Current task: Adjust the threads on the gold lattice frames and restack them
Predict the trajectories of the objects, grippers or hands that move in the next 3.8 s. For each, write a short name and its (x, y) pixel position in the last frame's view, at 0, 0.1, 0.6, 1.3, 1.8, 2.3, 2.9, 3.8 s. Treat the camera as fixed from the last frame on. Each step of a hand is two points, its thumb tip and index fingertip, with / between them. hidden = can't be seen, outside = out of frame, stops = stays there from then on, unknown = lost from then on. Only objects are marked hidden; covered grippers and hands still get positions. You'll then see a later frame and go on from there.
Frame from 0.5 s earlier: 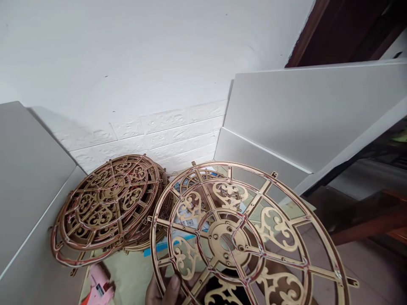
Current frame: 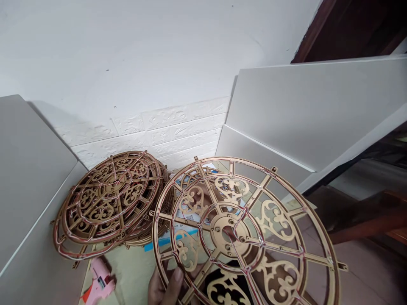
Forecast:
round gold lattice frame with red threads: hidden hidden (207, 205) (202, 202) (206, 206) (214, 207) (206, 216) (203, 212)

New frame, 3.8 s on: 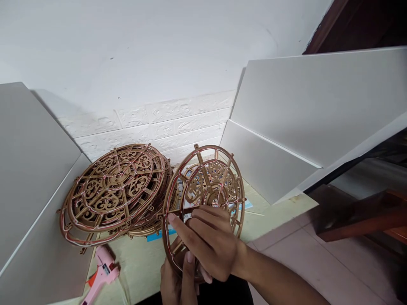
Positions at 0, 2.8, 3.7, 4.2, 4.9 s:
round gold lattice frame with red threads: (207, 203) hidden (184, 195) (176, 192) (169, 191)
right hand: (189, 238)/(168, 218) (191, 216)/(185, 216) (258, 176)/(258, 192) (241, 201)/(234, 200) (238, 206)/(239, 223)

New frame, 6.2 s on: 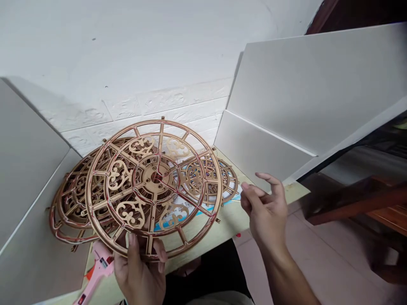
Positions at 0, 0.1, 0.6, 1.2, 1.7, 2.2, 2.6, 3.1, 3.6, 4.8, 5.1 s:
round gold lattice frame with red threads: (156, 178) (157, 176) (161, 172) (172, 172) (175, 169) (171, 167) (174, 170) (189, 173) (183, 180) (190, 188) (189, 189)
left hand: (135, 227)/(135, 227) (139, 225)/(139, 226) (150, 221)/(148, 222) (145, 218)/(151, 215) (147, 215)/(152, 212) (153, 222)/(152, 215) (149, 224)/(156, 219) (151, 221)/(165, 224) (152, 228)/(156, 223) (157, 239)/(166, 236) (154, 236)/(166, 236)
right hand: (247, 181)/(253, 181) (246, 188)/(249, 186) (212, 215)/(203, 214) (214, 212)/(212, 220) (222, 226)/(217, 230) (204, 236)/(198, 241) (265, 189)/(266, 188) (238, 182)/(240, 185) (288, 158)/(279, 170) (222, 180)/(219, 182) (246, 172)/(243, 184)

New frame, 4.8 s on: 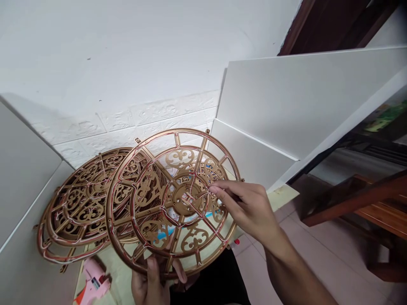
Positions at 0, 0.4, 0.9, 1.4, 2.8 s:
round gold lattice frame with red threads: (183, 197) (183, 198) (188, 200) (204, 202) (200, 206)
left hand: (151, 252)/(160, 248) (149, 248)/(161, 248) (151, 240)/(160, 246) (169, 234)/(172, 236) (165, 243)/(160, 220)
right hand: (213, 188)/(210, 190) (234, 180)/(232, 192) (278, 160)/(282, 165) (241, 176)/(236, 172) (249, 188)/(250, 186)

